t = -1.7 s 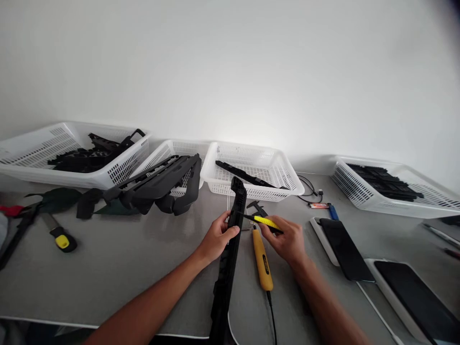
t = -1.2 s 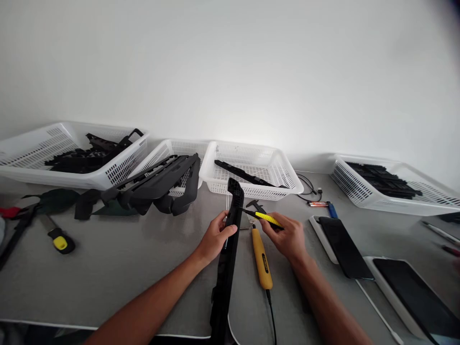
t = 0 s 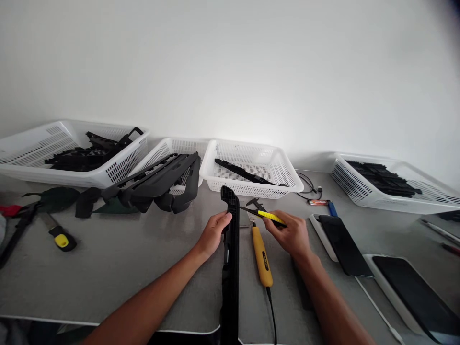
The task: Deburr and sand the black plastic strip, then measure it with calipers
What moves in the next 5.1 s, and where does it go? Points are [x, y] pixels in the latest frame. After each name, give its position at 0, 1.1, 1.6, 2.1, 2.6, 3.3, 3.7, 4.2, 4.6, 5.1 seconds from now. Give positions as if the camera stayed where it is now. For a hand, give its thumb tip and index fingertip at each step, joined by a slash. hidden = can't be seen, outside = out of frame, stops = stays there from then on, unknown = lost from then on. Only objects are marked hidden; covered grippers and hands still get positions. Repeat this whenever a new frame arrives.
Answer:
left hand: [234, 212]/[234, 226] [235, 212]/[232, 224] [236, 213]/[232, 227] [238, 215]/[229, 232] [241, 220]/[237, 235] [237, 216]/[229, 234] [242, 222]/[228, 236] [243, 222]/[227, 237] [242, 222]/[227, 238] [233, 213]/[233, 235]

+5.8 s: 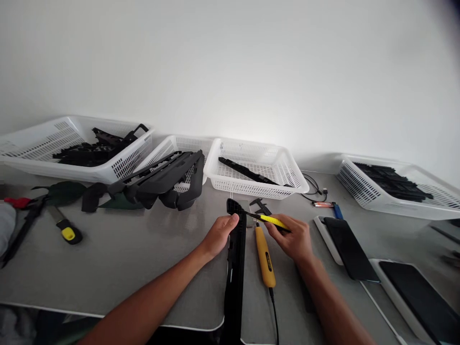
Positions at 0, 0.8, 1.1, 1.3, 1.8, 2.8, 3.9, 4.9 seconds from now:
long black plastic strip: [236, 270] [237, 272] [237, 272] [237, 272] [235, 270] [235, 269] [233, 263] [234, 248]
left hand: [238, 212]/[242, 234] [244, 218]/[235, 235] [244, 218]/[241, 237] [244, 218]/[244, 236] [242, 215]/[245, 228] [240, 212]/[247, 221] [238, 210]/[240, 205] [232, 205]/[239, 207]
right hand: [266, 221]/[266, 220] [262, 221]/[260, 215] [264, 219]/[261, 213] [266, 220]/[262, 216] [269, 220]/[263, 215] [268, 218]/[264, 215] [267, 223]/[261, 220] [265, 225]/[259, 222]

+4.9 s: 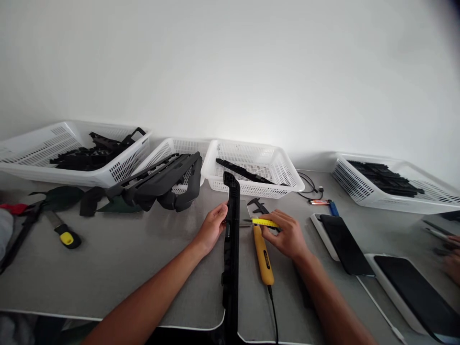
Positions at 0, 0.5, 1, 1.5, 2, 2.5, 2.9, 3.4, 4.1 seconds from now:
long black plastic strip: [232, 247] [232, 248] [231, 246] [230, 243] [234, 231] [230, 230] [230, 229] [233, 219] [236, 222]
left hand: [230, 205]/[237, 206] [230, 206]/[237, 206] [229, 205]/[234, 210] [227, 202]/[237, 210] [232, 208]/[240, 216] [231, 207]/[237, 217] [230, 206]/[234, 218] [232, 208]/[237, 218] [237, 211]/[238, 220]

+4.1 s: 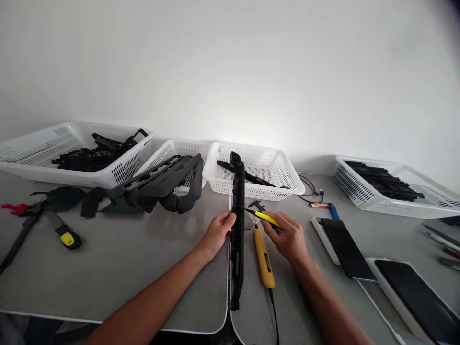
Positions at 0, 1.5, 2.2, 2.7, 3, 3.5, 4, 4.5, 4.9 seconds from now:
long black plastic strip: [238, 224] [242, 211] [237, 205] [237, 202] [229, 197] [229, 199] [235, 205] [229, 201] [227, 199]
yellow and black utility knife: [264, 217] [267, 212] [263, 222] [261, 221] [256, 224] stops
left hand: [239, 213]/[240, 223] [241, 216]/[245, 223] [234, 209]/[237, 219] [236, 212]/[241, 210] [234, 209]/[234, 205] [233, 210]/[231, 208] [232, 210]/[235, 208] [228, 207]/[230, 206] [223, 202]/[224, 208]
right hand: [263, 220]/[260, 215] [264, 216]/[262, 208] [263, 224]/[259, 223] [261, 224]/[258, 222] [256, 226]/[255, 226] [254, 228]/[253, 228] [255, 229]/[252, 228] [255, 229]/[254, 229] [258, 227]/[256, 228]

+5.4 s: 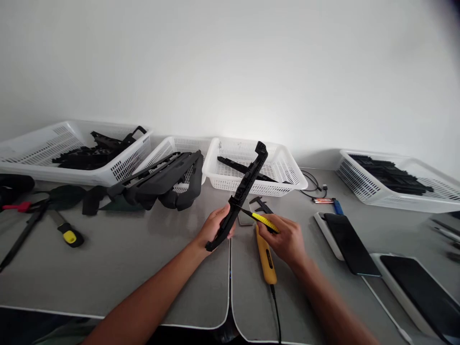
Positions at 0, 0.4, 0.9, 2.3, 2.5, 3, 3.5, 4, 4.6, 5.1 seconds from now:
long black plastic strip: [241, 195] [235, 193] [231, 190] [230, 191] [231, 193] [242, 190] [245, 184] [239, 178] stops
yellow and black utility knife: [261, 219] [254, 231] [251, 234] [258, 225] [254, 228] [264, 211] [266, 209] [259, 218] stops
left hand: [231, 203]/[238, 214] [228, 200]/[236, 208] [225, 198]/[232, 205] [227, 200]/[221, 214] [228, 202]/[223, 214] [244, 216]/[245, 218] [243, 215]/[247, 224] [230, 204]/[239, 210] [233, 207]/[240, 207] [236, 209]/[240, 209]
right hand: [260, 223]/[256, 222] [255, 231]/[251, 231] [251, 237]/[249, 238] [258, 228]/[255, 228] [256, 231]/[253, 232] [262, 212]/[258, 204] [265, 211]/[263, 201] [261, 215]/[263, 224] [262, 216]/[262, 222] [263, 215]/[263, 220]

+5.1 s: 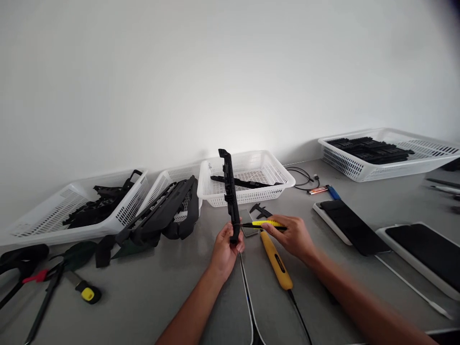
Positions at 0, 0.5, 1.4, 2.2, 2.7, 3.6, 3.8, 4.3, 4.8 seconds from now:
long black plastic strip: [231, 194] [231, 194] [231, 192] [240, 205] [238, 208] [237, 211] stops
left hand: [234, 223]/[241, 222] [234, 224]/[241, 220] [235, 224]/[241, 227] [250, 235]/[258, 236] [250, 234]/[256, 245] [250, 232]/[253, 239] [251, 232]/[255, 240] [251, 231]/[255, 239] [248, 228]/[252, 238]
right hand: [262, 223]/[265, 227] [265, 222]/[270, 228] [266, 217]/[271, 226] [266, 217]/[274, 228] [264, 219]/[265, 215] [264, 217]/[266, 221] stops

